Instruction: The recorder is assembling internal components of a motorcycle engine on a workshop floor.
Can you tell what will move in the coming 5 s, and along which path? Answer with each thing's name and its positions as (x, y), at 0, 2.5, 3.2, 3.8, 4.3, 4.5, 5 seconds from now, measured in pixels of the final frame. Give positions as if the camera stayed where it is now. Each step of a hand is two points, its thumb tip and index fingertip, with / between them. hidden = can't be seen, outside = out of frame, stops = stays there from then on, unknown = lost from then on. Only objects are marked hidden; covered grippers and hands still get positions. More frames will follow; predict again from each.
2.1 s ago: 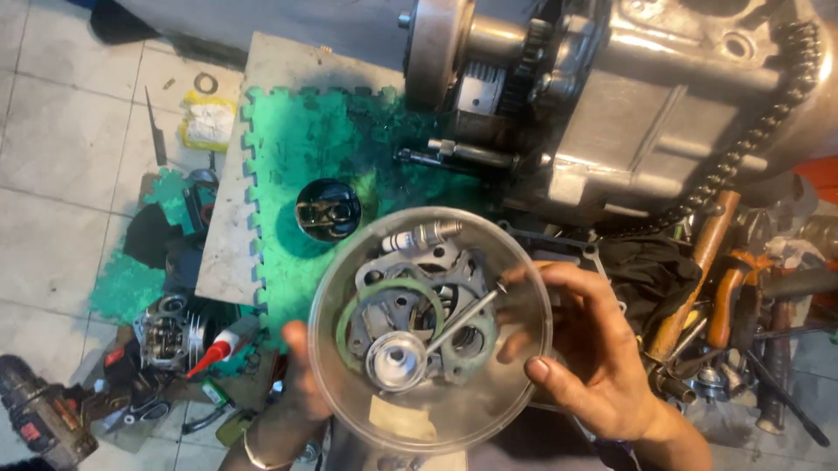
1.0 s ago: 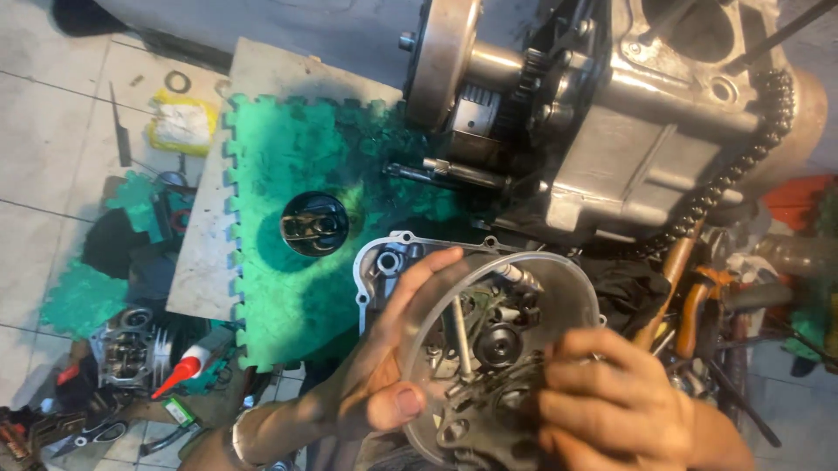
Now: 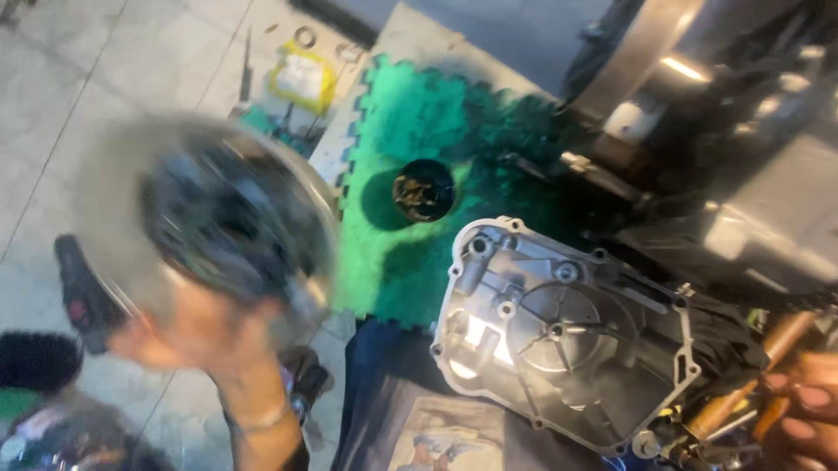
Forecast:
rectangular plastic tray of bolts: hidden hidden hidden hidden (549, 419) (577, 464) outside
left hand: (130, 317)/(192, 193) (585, 418)/(590, 406) (636, 452)/(649, 443) (665, 451)/(649, 423) (650, 467)/(653, 457) (666, 448)/(672, 440) outside

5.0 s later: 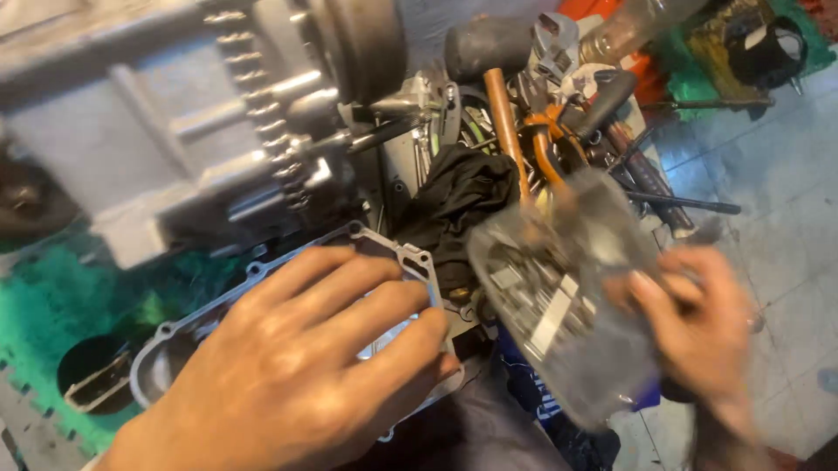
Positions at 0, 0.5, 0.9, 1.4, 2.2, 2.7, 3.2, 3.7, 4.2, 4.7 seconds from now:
rectangular plastic tray of bolts: (571, 298) (482, 203) (480, 187) stops
steel clutch lever arm with shaft: (553, 314) (477, 241) (480, 228) (480, 228) (480, 228) (480, 228) (480, 228) (480, 228) (503, 213) (436, 292)
left hand: (445, 367)/(433, 318) (395, 363)/(400, 289) (386, 363)/(392, 289) (379, 351)/(381, 284) (369, 303)/(375, 279) (374, 316)/(384, 287) (369, 335)/(358, 301) (360, 340)/(347, 300) (377, 310)/(373, 276) (381, 306)/(362, 201)
right hand: (642, 281)/(657, 267) (542, 216)/(558, 195) (534, 193)/(536, 169) (529, 199)/(531, 172) (527, 214)/(508, 173) (504, 213)/(493, 172) (545, 203)/(526, 165) (515, 206)/(512, 181) (527, 225)/(544, 200) (432, 274)/(455, 240)

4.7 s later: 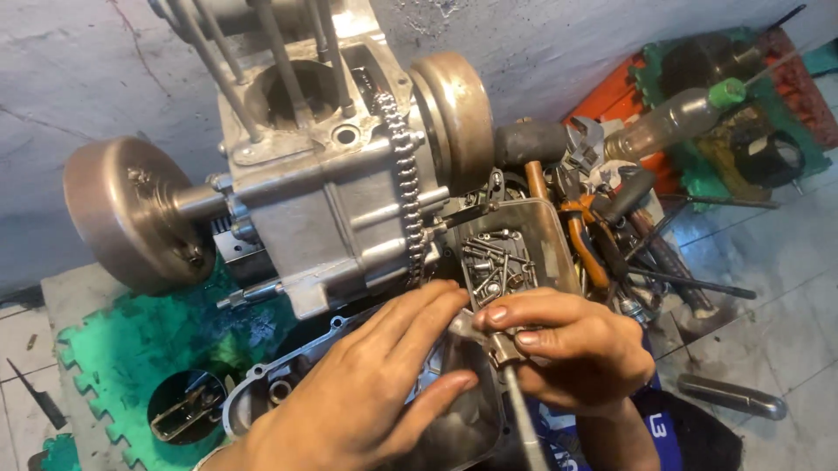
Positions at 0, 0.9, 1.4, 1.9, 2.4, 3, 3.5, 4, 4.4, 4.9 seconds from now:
steel clutch lever arm with shaft: (508, 373) (425, 347) (476, 394) (440, 389) (432, 387) (441, 375) (445, 378) (455, 362) (454, 356) (448, 336)
left hand: (467, 384)/(456, 297) (435, 347)/(443, 301) (442, 405)/(466, 337) (442, 364)/(449, 322) (437, 349)/(449, 297) (442, 335)/(449, 318) (458, 350)/(457, 327) (474, 382)/(460, 341) (464, 382)/(445, 338) (455, 367)/(455, 314)
right hand: (499, 354)/(525, 330) (484, 319)/(476, 289) (446, 382)/(448, 357) (549, 301)/(559, 284) (523, 289)/(522, 277) (484, 337)/(489, 301) (483, 341)/(497, 312) (496, 360)/(519, 350) (500, 356)/(551, 308) (503, 350)/(508, 310)

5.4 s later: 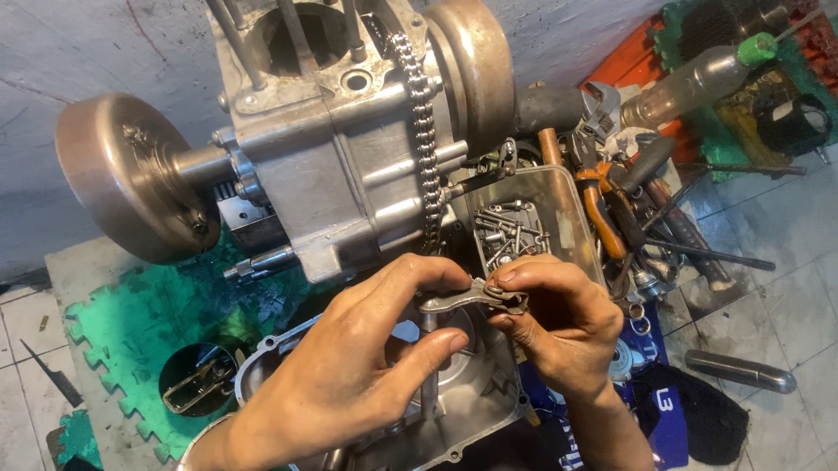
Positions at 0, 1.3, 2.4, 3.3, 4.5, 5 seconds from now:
steel clutch lever arm with shaft: (445, 307) (442, 418) (451, 363) (437, 357) (446, 358) (438, 354)
left hand: (460, 344)/(463, 282) (414, 438)/(406, 429) (454, 350)/(463, 307) (452, 321)/(480, 292) (453, 322)/(457, 310) (437, 309)/(427, 317)
right hand: (491, 320)/(509, 279) (461, 422)/(461, 400) (470, 320)/(493, 305) (485, 320)/(494, 311) (487, 307)/(506, 295) (480, 311)/(483, 282)

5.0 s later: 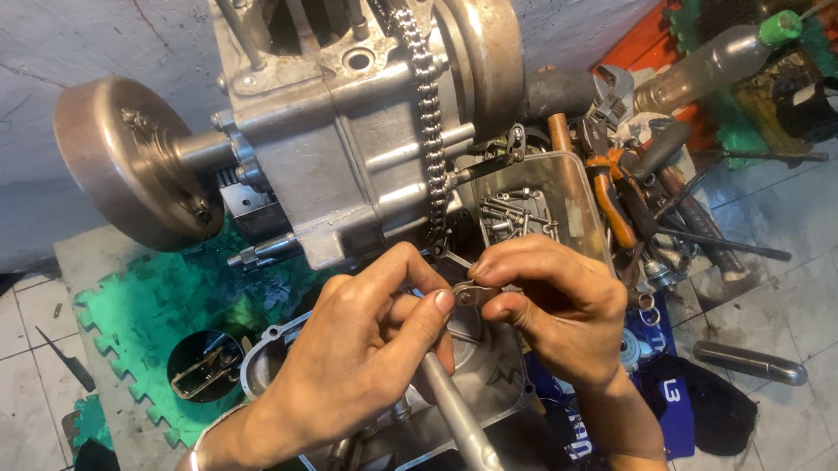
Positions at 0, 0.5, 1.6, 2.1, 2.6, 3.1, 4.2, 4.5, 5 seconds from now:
steel clutch lever arm with shaft: (443, 347) (464, 338) (466, 312) (477, 283) (472, 315) (475, 315) (477, 335) (493, 333) (484, 304)
left hand: (442, 301)/(432, 309) (462, 317)/(468, 279) (458, 305)/(470, 270) (463, 310)/(467, 265) (470, 337)/(466, 289) (470, 326)/(473, 279) (464, 343)/(474, 296) (458, 335)/(470, 288) (437, 322)/(464, 282)
right hand: (486, 304)/(490, 274) (482, 300)/(494, 284) (491, 291)/(510, 252) (489, 298)/(529, 264) (516, 338)/(520, 289) (491, 330)/(505, 280) (486, 300)/(493, 278) (494, 296)/(504, 282) (490, 309)/(508, 282)

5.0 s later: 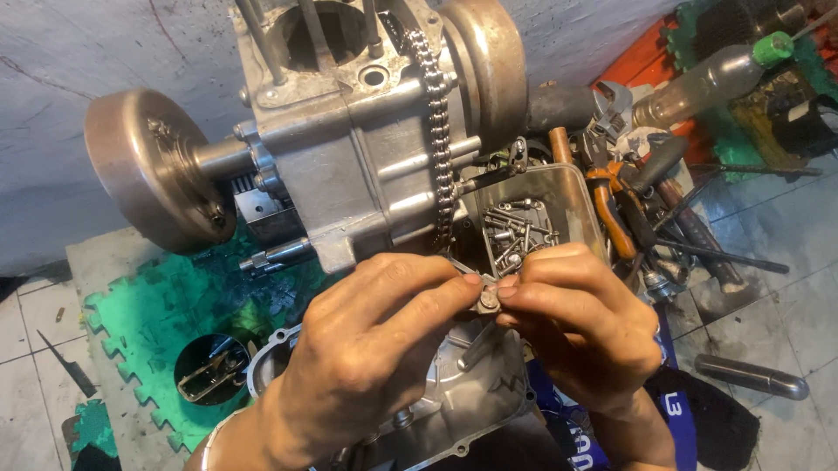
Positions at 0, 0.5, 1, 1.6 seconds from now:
steel clutch lever arm with shaft: (488, 304) (486, 296) (495, 306) (591, 283)
left hand: (443, 320)/(471, 281) (425, 313)/(447, 280) (461, 344)/(476, 316) (350, 340)/(329, 325)
right hand: (494, 309)/(512, 282) (518, 299)/(520, 274) (483, 320)/(481, 263) (577, 307)/(545, 256)

